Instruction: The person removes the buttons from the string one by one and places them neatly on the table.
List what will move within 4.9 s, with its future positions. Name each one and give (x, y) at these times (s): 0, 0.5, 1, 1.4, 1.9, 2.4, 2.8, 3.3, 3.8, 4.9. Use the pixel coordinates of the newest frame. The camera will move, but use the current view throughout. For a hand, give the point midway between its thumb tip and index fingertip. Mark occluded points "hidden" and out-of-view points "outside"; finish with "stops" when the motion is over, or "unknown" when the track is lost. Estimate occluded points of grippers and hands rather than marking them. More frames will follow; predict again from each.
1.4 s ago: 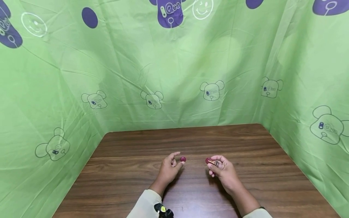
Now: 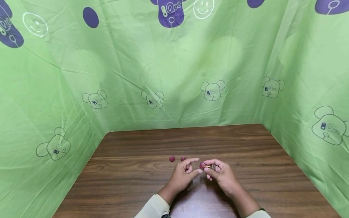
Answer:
dark red button: (202, 166) (201, 167) (201, 167) (199, 166) (199, 165) (197, 164) (196, 163) (193, 161) (193, 161) (194, 158)
yellow string with threaded buttons: (213, 167) (213, 168) (213, 167) (215, 167) (218, 167) (219, 167) stops
left hand: (200, 167) (202, 170) (201, 170) (200, 170) (200, 169) (198, 168) (196, 166) (194, 165) (193, 163) (194, 161)
right hand: (204, 169) (203, 170) (203, 169) (205, 168) (207, 169) (208, 168) (209, 167) stops

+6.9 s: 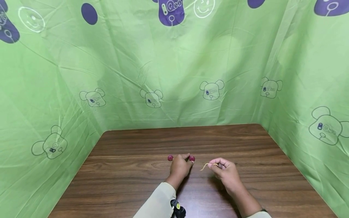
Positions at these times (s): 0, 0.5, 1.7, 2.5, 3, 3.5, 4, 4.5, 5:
gray button: hidden hidden hidden (202, 172) (199, 175) (197, 177) (196, 177) stops
yellow string with threaded buttons: (219, 165) (218, 165) (216, 166) (212, 171) (210, 174) (209, 176) (210, 175) stops
left hand: (191, 159) (191, 160) (192, 168) (194, 176) (198, 180) (198, 181) (197, 180) stops
right hand: (209, 167) (208, 166) (206, 166) (203, 174) (199, 178) stops

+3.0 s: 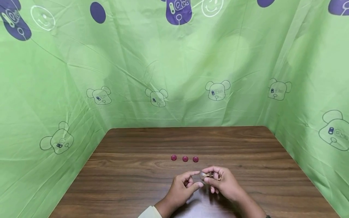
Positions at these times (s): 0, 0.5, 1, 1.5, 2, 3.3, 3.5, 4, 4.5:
gray button: (202, 176) (201, 178) (199, 178) (199, 177) (197, 177) (190, 172) (188, 171) (184, 168) (178, 165)
yellow string with threaded buttons: (214, 176) (213, 178) (214, 177) (216, 175) (216, 176) (218, 174) (219, 174) stops
left hand: (201, 181) (202, 182) (201, 181) (200, 181) (199, 180) (191, 176) (189, 174) (184, 171) (178, 168)
right hand: (202, 179) (202, 182) (202, 181) (203, 179) (202, 180) (206, 176) (206, 176) (208, 174) (208, 174)

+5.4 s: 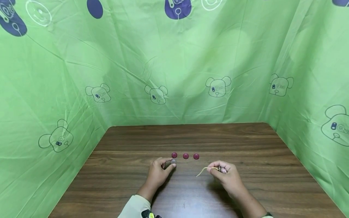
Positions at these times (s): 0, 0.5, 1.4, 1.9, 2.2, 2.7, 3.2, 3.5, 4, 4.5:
left hand: (173, 164) (173, 164) (173, 166) (173, 166) (173, 166) (172, 166) (172, 165) (172, 165) (174, 162) (186, 169)

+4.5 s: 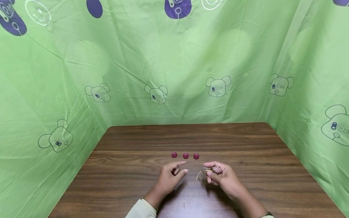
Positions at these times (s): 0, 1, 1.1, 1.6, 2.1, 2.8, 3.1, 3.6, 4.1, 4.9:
gray button: (204, 170) (202, 171) (202, 172) (199, 173) (197, 174) (194, 172) (191, 170) (189, 168) (186, 166) (184, 164)
yellow string with threaded buttons: (215, 170) (214, 170) (213, 171) (212, 172) (211, 174) (212, 172) (214, 170) (218, 168) (221, 166) (223, 165)
left hand: (186, 169) (196, 175) (196, 175) (197, 176) (198, 178) (195, 175) (192, 173) (190, 171) (187, 169) (185, 167)
right hand: (205, 171) (203, 174) (203, 174) (200, 177) (199, 178) (201, 176) (204, 174) (207, 170) (210, 167) (213, 165)

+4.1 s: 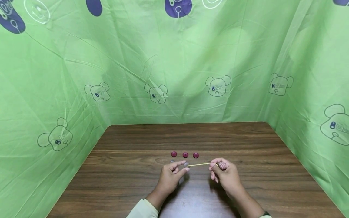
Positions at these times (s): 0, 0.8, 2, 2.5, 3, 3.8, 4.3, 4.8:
yellow string with threaded buttons: (221, 165) (222, 165) (222, 165) (221, 165) (219, 165) (218, 165) (211, 170) (208, 170)
left hand: (187, 168) (185, 166) (185, 165) (186, 165) (185, 166) (185, 165) (186, 165) (184, 162)

